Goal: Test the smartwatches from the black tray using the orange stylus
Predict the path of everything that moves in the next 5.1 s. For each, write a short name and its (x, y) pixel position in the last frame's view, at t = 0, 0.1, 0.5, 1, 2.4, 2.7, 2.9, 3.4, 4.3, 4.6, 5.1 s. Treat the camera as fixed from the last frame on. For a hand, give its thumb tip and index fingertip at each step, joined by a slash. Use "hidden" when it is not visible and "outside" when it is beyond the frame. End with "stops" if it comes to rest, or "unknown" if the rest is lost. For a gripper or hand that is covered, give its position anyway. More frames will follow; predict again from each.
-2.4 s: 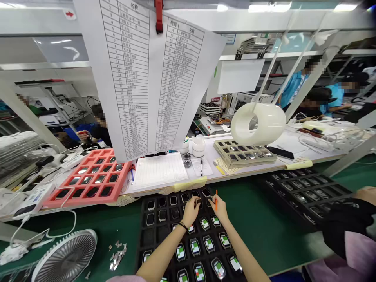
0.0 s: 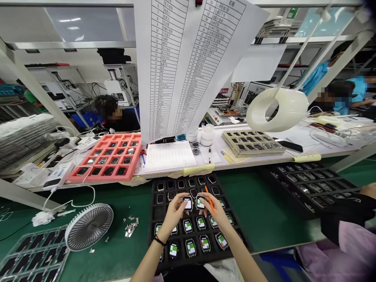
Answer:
smartwatch: (187, 203) (188, 204) (189, 204) (188, 204) hidden (174, 210) (177, 204) (180, 203) (181, 201) (180, 207) (182, 205)

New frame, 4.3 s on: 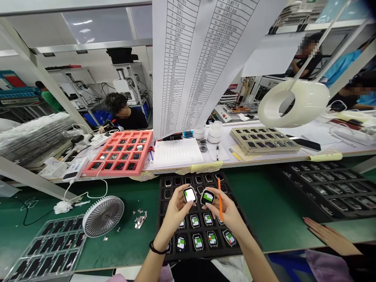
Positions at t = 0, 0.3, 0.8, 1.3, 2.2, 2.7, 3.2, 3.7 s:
smartwatch: (189, 195) (189, 201) (191, 199) (190, 200) (190, 203) (196, 199) stops
left hand: (192, 198)/(189, 186) (190, 194)/(190, 193) (196, 201)/(192, 191) (193, 195)/(192, 193) (194, 194)/(192, 195) (197, 201)/(195, 189) (200, 204)/(194, 189) (200, 205)/(194, 189)
right hand: (207, 203)/(205, 189) (210, 196)/(205, 193) (211, 195)/(206, 193) (208, 200)/(204, 191) (206, 206)/(204, 193) (212, 196)/(209, 194) (210, 200)/(209, 192) (209, 204)/(210, 192)

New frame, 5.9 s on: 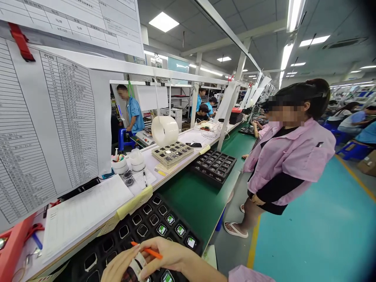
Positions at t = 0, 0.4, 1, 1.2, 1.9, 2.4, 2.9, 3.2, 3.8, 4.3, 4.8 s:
orange stylus: (147, 251) (148, 251) (165, 251) (166, 254) (166, 257) (165, 259) (165, 259) (170, 251) (166, 253) (148, 260) (134, 280)
smartwatch: hidden (135, 271) (129, 273) (128, 273) (131, 273) (131, 275) (131, 274) (132, 272) (132, 272) (135, 280) outside
smartwatch: (140, 262) (142, 264) (129, 266) (128, 267) (130, 268) (130, 269) (130, 270) (131, 268) (131, 266) outside outside
right hand: outside/(130, 265) outside/(129, 265) (163, 240)/(146, 264) (164, 240)/(148, 271) (161, 242)/(145, 271) (158, 244)/(144, 281) (159, 245)/(145, 281) (165, 236)/(152, 270) (160, 238)/(149, 271) (137, 264)/(148, 265) outside

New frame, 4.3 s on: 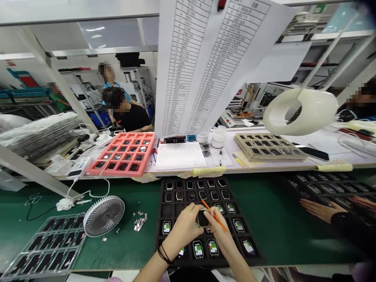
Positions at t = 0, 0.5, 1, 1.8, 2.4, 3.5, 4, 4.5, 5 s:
orange stylus: (214, 215) (199, 216) (186, 217) (182, 198) (196, 217) (191, 207) (191, 208) (191, 210) (199, 206)
smartwatch: (200, 217) (186, 227) (164, 211) (165, 196) (174, 202) (179, 206) (179, 206) (179, 208) (153, 195)
smartwatch: (204, 218) (188, 226) (176, 211) (181, 205) (184, 201) stops
left hand: (198, 226)/(206, 210) (184, 236)/(187, 225) (165, 217)/(165, 209) (168, 199)/(165, 190) (181, 204)/(178, 192) (186, 208)/(183, 195) (185, 208)/(182, 194) (185, 209)/(183, 196) (154, 195)/(153, 190)
right hand: (206, 210)/(212, 218) (191, 221)/(200, 227) (184, 215)/(194, 219) (183, 199)/(181, 198) (201, 213)/(200, 217) (198, 213)/(193, 207) (198, 214)/(193, 208) (199, 214)/(194, 209) (202, 210)/(195, 199)

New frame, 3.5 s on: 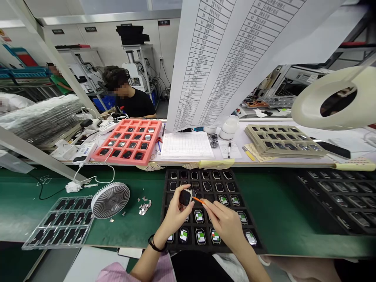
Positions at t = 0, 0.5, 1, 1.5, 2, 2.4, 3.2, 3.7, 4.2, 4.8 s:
orange stylus: (199, 201) (199, 201) (199, 203) (207, 199) (232, 198) (244, 205) (242, 196) (238, 193) (245, 197) (260, 207)
smartwatch: (186, 197) (186, 198) (186, 199) (157, 185) (156, 187) stops
smartwatch: (191, 193) (191, 193) (191, 193) (191, 193) (191, 193) (193, 194) (179, 196) (171, 197) stops
smartwatch: (235, 201) (235, 201) (235, 201) (235, 201) (235, 201) (235, 201) (235, 201) (291, 198) (352, 191) hidden
left hand: (194, 201)/(190, 187) (193, 201)/(189, 187) (192, 202)/(190, 189) (159, 184)/(158, 179) (157, 182)/(154, 179) (196, 196)/(192, 190) (175, 201)/(182, 194) (223, 203)/(224, 196) (229, 203)/(227, 193) (236, 204)/(229, 189)
right hand: (207, 207)/(200, 200) (207, 208)/(201, 201) (208, 209)/(201, 202) (210, 203)/(202, 192) (231, 208)/(224, 203) (238, 202)/(238, 201) (238, 193)/(234, 193) (232, 192)/(230, 192) (243, 187)/(237, 189) (249, 199)/(243, 199)

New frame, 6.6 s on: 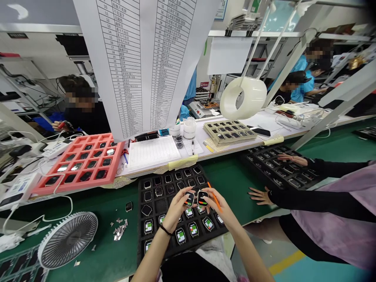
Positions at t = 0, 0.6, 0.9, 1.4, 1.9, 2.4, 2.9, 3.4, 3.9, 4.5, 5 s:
orange stylus: (214, 197) (217, 198) (215, 195) (210, 197) (210, 196) (209, 195) (209, 196) (209, 195) stops
smartwatch: (189, 199) (187, 195) (185, 197) (181, 194) (182, 196) (183, 196) (184, 196) (183, 197) (184, 200) (181, 202) (184, 198)
left hand: (191, 193)/(193, 188) (186, 203)/(189, 186) (188, 203)/(188, 189) (187, 196)/(184, 187) (184, 193)/(185, 187) (184, 193)/(186, 188) (185, 196)/(186, 187) (183, 193)/(186, 187) (187, 196)/(188, 193) (185, 192)/(186, 195) (191, 201)/(187, 190)
right hand: (204, 196)/(202, 192) (208, 196)/(203, 190) (206, 196)/(203, 190) (198, 199)/(197, 191) (200, 197)/(198, 191) (198, 200)/(197, 190) (199, 197)/(198, 191) (201, 195)/(198, 193) (200, 196)/(198, 194) (197, 197)/(196, 194) (200, 193)/(197, 193)

